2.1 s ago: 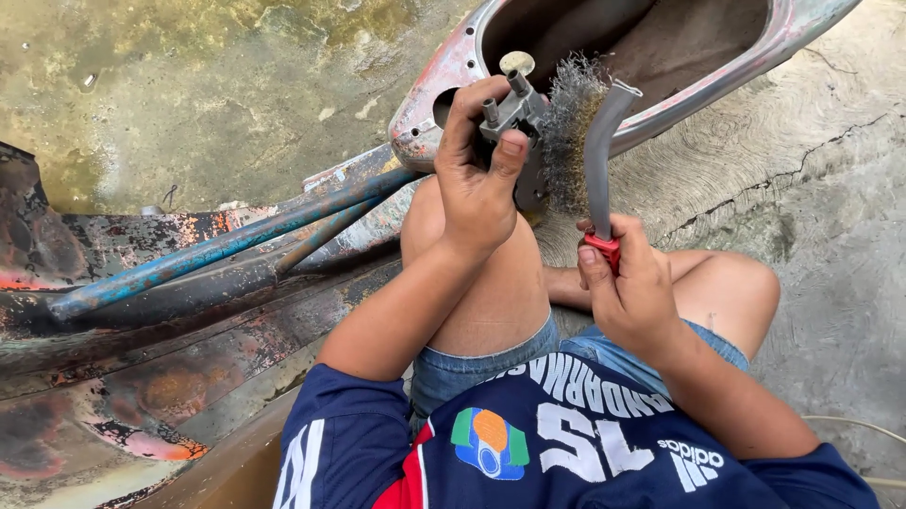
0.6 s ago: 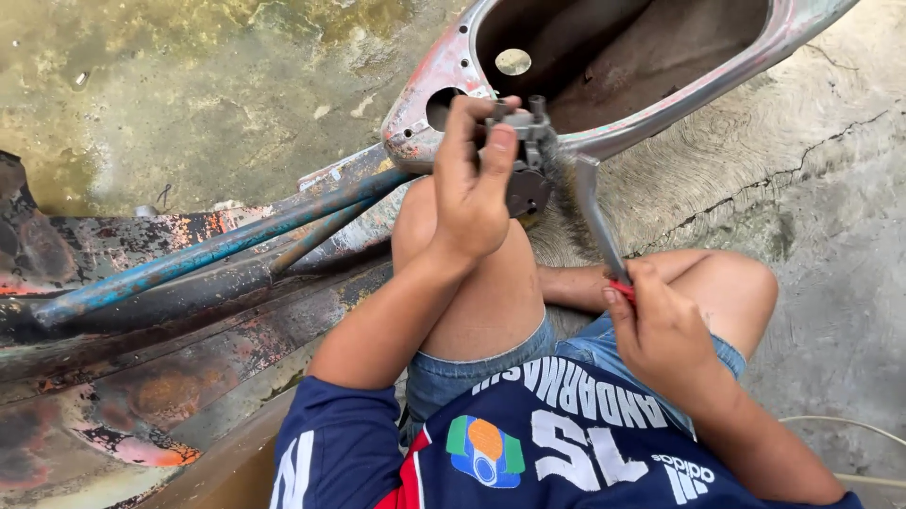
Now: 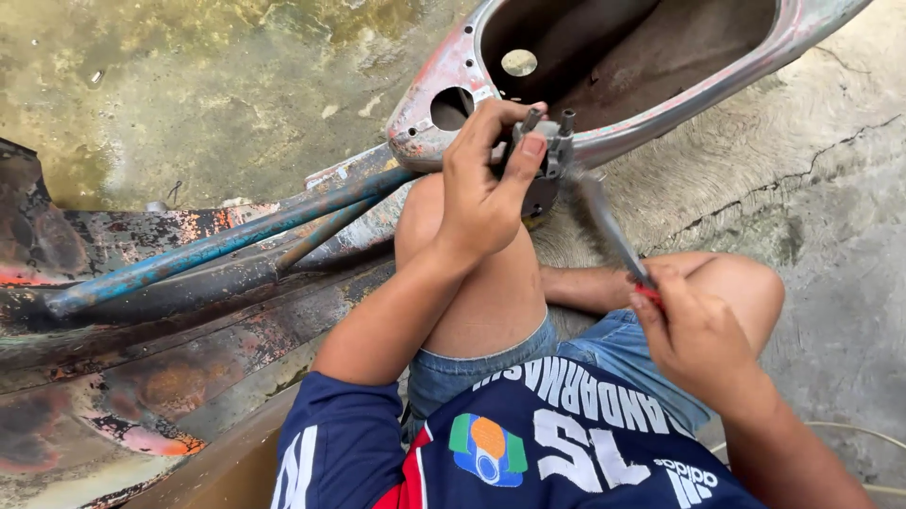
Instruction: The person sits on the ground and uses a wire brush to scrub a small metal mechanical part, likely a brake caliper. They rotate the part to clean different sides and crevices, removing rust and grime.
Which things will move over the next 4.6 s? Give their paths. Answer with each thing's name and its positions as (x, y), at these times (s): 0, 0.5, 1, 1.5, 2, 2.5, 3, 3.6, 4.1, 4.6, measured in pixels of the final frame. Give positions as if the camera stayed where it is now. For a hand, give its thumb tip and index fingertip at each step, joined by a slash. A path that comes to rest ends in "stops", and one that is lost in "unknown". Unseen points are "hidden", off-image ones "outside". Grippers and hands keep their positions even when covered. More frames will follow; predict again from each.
gray metal mechanical part with spring: (546, 163) (531, 142) (537, 159) (491, 140) (580, 154) (535, 136) (542, 142) (540, 139) (511, 106) (539, 113)
wire brush with red handle: (609, 230) (694, 198) (616, 170) (586, 230) (653, 224) (645, 232) (658, 239) (761, 242) (689, 235) (665, 218)
left hand: (538, 134)/(538, 126) (487, 109)/(523, 84) (502, 126)/(540, 108) (427, 105)/(487, 87) (528, 113)/(583, 84) (485, 103)/(539, 62) (486, 105)/(544, 74) (467, 99)/(547, 66) (475, 77)/(506, 35) (520, 82)/(541, 47)
right hand: (636, 299)/(642, 269) (671, 276)/(671, 256) (588, 256)/(592, 238) (602, 288)/(605, 263) (635, 293)/(641, 265) (632, 281)/(642, 259) (607, 272)/(609, 257) (653, 273)/(681, 253) (697, 291)/(713, 263) (701, 280)/(702, 253)

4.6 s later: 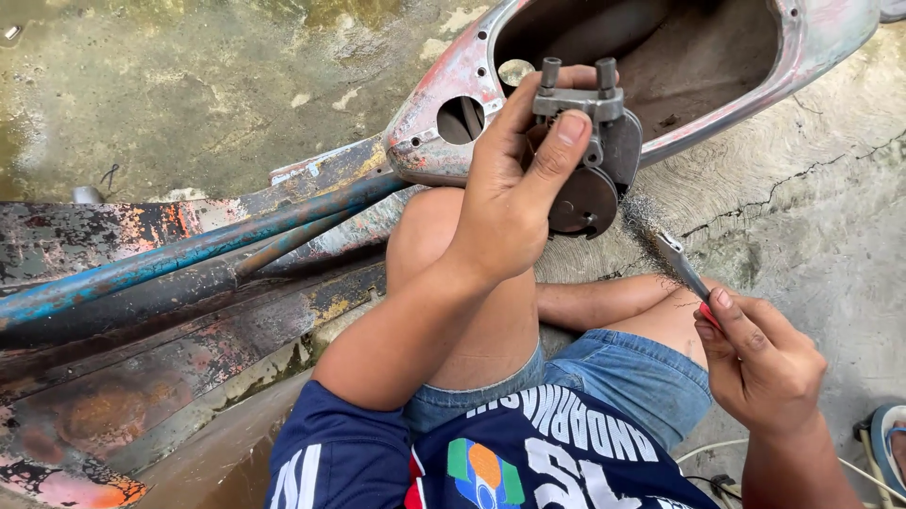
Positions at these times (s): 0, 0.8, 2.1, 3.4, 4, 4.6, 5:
gray metal mechanical part with spring: (590, 151) (608, 153) (557, 124) (580, 169) (664, 109) (619, 80) (617, 93)
wire brush with red handle: (674, 257) (650, 268) (635, 282) (637, 280) (662, 234) (643, 228) (673, 205)
left hand: (578, 118)/(598, 79) (614, 122)/(622, 98) (529, 88)/(523, 51) (600, 126)/(604, 118) (715, 50)/(662, 83) (658, 34)/(624, 64) (642, 29)/(608, 66)
right hand: (707, 323)/(713, 298) (689, 344)/(691, 296) (660, 348)/(675, 317) (676, 367)/(674, 307) (703, 314)/(702, 281) (677, 294)/(675, 246) (716, 270)/(690, 242)

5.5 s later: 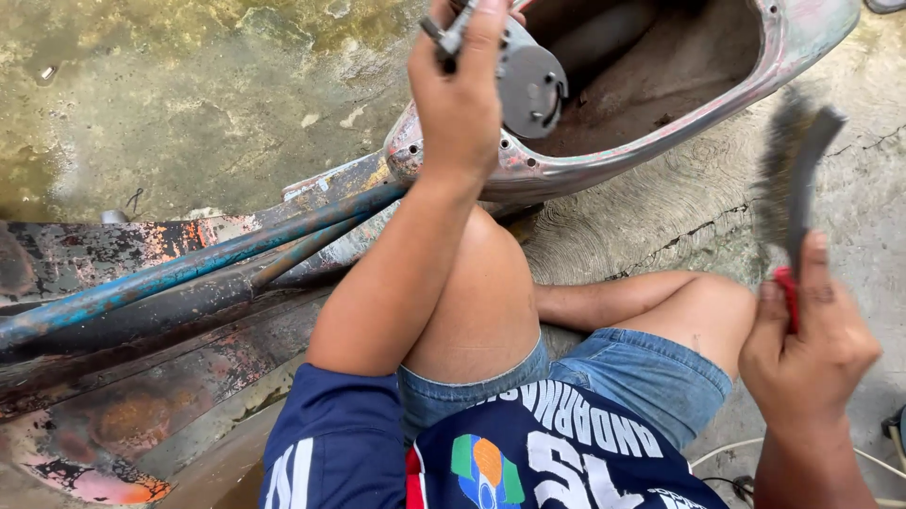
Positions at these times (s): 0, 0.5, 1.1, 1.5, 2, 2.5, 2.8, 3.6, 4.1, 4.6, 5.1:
gray metal mechanical part with spring: (517, 71) (534, 96) (558, 101) (568, 98) (549, 109) (558, 103) (560, 110) (592, 155) (604, 153) (596, 176) (607, 189)
wire brush with red handle: (793, 195) (646, 238) (617, 223) (614, 247) (701, 208) (599, 215) (618, 206) (714, 176) (680, 197) (730, 250) (656, 181)
left hand: (504, 6)/(512, 13) (526, 36)/(553, 32) (585, 60)/(588, 65) (599, 67)/(590, 86) (550, 41)/(563, 48) (553, 40)/(576, 50) (539, 60)/(590, 65) (595, 99)/(611, 105) (606, 106)/(635, 101) (575, 158)/(610, 115) (588, 160)/(607, 121)
right hand: (770, 280)/(805, 236) (656, 303)/(673, 264) (656, 291)/(657, 262) (662, 318)/(653, 264) (703, 280)/(726, 238) (649, 292)/(658, 256) (647, 290)/(658, 250) (681, 247)/(697, 234) (669, 234)/(680, 222) (669, 256)/(660, 263) (625, 235)/(636, 243)

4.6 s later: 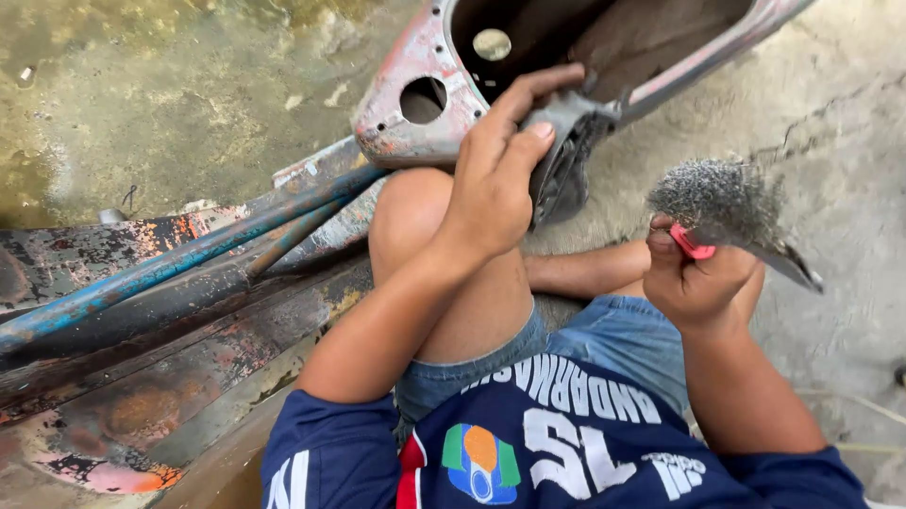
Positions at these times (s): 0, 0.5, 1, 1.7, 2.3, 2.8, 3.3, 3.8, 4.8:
gray metal mechanical part with spring: (569, 150) (579, 164) (588, 179) (584, 174) (584, 182) (577, 179) (556, 161) (558, 156) (572, 164)
wire brush with red handle: (722, 219) (644, 150) (623, 191) (685, 230) (638, 192) (614, 187) (597, 184) (612, 173) (666, 237)
left hand: (545, 132)/(581, 83) (556, 134)/(577, 89) (559, 142)/(577, 88) (555, 133)/(584, 87) (560, 141)/(584, 84) (553, 136)/(579, 82) (527, 120)/(543, 63) (526, 118)/(544, 57) (551, 133)/(566, 64)
right hand: (658, 229)/(651, 236) (613, 209)/(626, 216) (608, 224)/(622, 230) (632, 228)/(624, 235) (616, 225)/(618, 223) (606, 216)/(625, 231) (599, 214)/(610, 211) (608, 210)/(623, 217) (622, 234)/(622, 238)

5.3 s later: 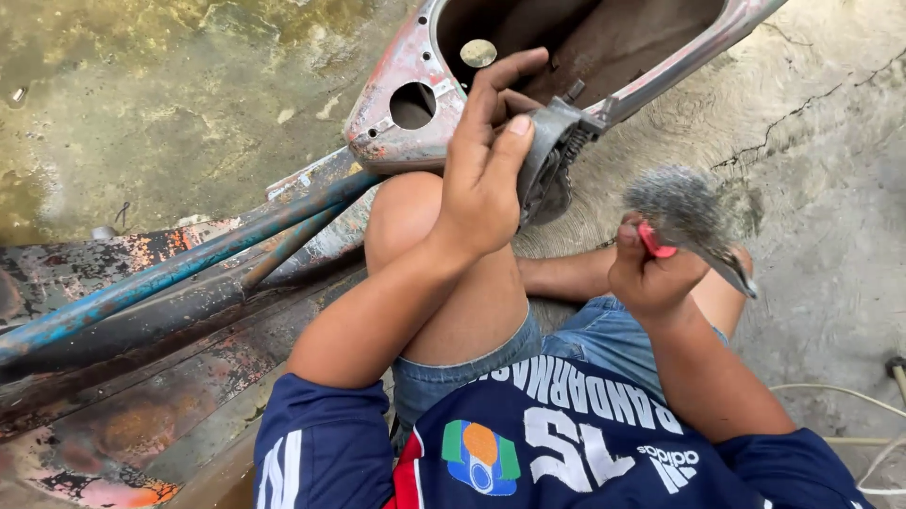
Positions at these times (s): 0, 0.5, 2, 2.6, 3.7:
gray metal mechanical part with spring: (553, 156) (569, 171) (519, 140) (522, 134) (555, 161)
wire brush with red handle: (682, 226) (630, 187) (574, 179) (592, 196) (587, 180)
left hand: (520, 119)/(533, 59) (542, 132)/(563, 72) (482, 102)/(499, 42) (481, 94)/(503, 35) (524, 118)/(538, 61)
right hand: (620, 221)/(622, 234) (606, 217)/(607, 216) (573, 212)/(585, 212) (584, 223)/(598, 223) (587, 212)/(601, 217)

